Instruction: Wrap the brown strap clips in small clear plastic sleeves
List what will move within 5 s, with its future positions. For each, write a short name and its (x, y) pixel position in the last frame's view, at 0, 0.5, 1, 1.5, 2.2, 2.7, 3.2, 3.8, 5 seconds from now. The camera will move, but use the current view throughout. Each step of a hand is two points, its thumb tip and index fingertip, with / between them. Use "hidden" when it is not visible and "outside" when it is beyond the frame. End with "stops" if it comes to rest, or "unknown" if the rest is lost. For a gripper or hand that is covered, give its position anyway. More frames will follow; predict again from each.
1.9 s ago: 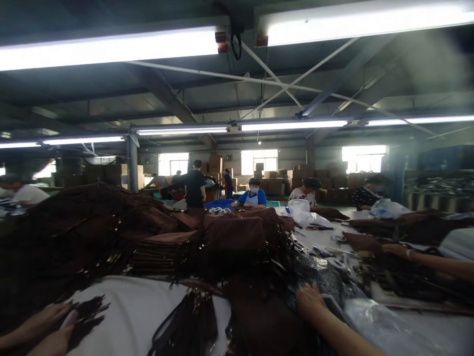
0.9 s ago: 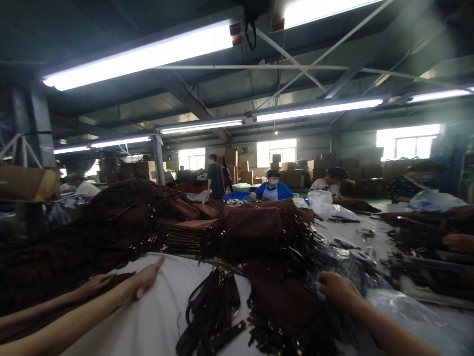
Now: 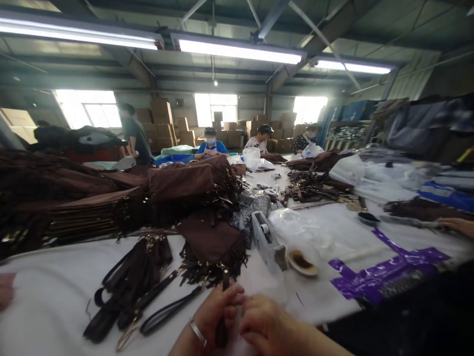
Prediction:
brown wrist strap with gold clip: (223, 314) (218, 311) (218, 316) (217, 314) (226, 319) (227, 280) (230, 285) (234, 297) (239, 297)
small clear plastic sleeve: (239, 331) (244, 297) (238, 305) (239, 315) (276, 325) (273, 344) (264, 333) (261, 344) (237, 295)
left hand: (237, 281)/(240, 291) (231, 287)/(232, 283) (237, 298)/(236, 297) (231, 295)/(234, 300) (230, 298)/(235, 305) (232, 281)/(233, 279) (238, 290)/(238, 289) (223, 263)/(227, 266) (216, 269)/(219, 275)
right hand: (248, 336)/(243, 346) (244, 284)/(245, 287) (241, 272)/(243, 266) (232, 282)/(237, 291) (245, 283)/(250, 292) (249, 307)/(246, 313) (247, 305)/(249, 310) (245, 313)/(255, 330) (219, 264)/(222, 273)

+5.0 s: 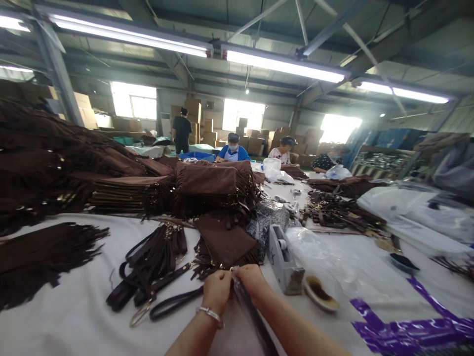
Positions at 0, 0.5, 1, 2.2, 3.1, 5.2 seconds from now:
brown wrist strap with gold clip: (250, 309) (250, 311) (250, 314) (255, 318) (250, 341) (235, 313)
small clear plastic sleeve: (248, 307) (248, 307) (247, 309) (260, 329) (249, 336) (235, 311)
left hand: (231, 273)/(233, 280) (228, 271)/(233, 269) (220, 271)/(223, 276) (230, 270)/(232, 280) (237, 275)/(239, 284) (233, 263)/(227, 274)

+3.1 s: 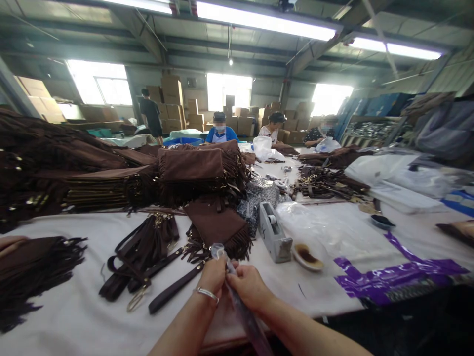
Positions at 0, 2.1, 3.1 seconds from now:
brown wrist strap with gold clip: (241, 308) (227, 286) (215, 297)
small clear plastic sleeve: (240, 304) (227, 285) (215, 279)
left hand: (228, 253)/(230, 261) (223, 243)/(217, 254) (221, 270)/(221, 279)
right hand: (227, 276)/(230, 286) (228, 283)/(226, 293) (224, 264)/(228, 280)

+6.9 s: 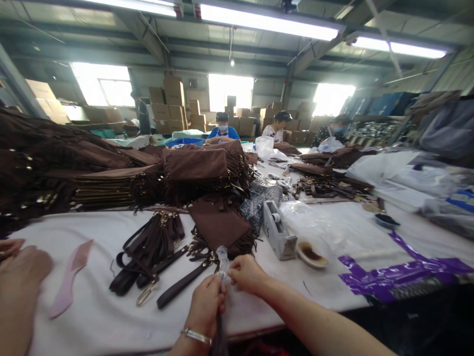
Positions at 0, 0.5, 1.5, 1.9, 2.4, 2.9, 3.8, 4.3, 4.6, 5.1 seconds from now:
brown wrist strap with gold clip: (221, 311) (223, 309) (233, 312) (235, 311) (237, 309) (237, 308) (237, 312) (233, 309) (231, 303) (230, 307)
small clear plastic sleeve: (222, 289) (223, 295) (232, 304) (234, 301) (236, 299) (236, 299) (237, 296) (233, 287) stops
left hand: (225, 275)/(225, 282) (225, 277)/(226, 281) (227, 271)/(227, 281) (226, 277)/(228, 286) (226, 267)/(223, 274) (231, 273)/(230, 279) (238, 279)/(238, 287) (238, 283)/(239, 290) (239, 286)/(238, 296) (235, 285)/(233, 300)
right hand: (233, 275)/(230, 280) (231, 279)/(227, 281) (227, 277)/(231, 283) (231, 278)/(234, 287) (232, 276)/(235, 284) (233, 277)/(236, 286) (234, 289)/(232, 300) (239, 278)/(239, 284) (242, 279)/(242, 288) (241, 271)/(241, 284)

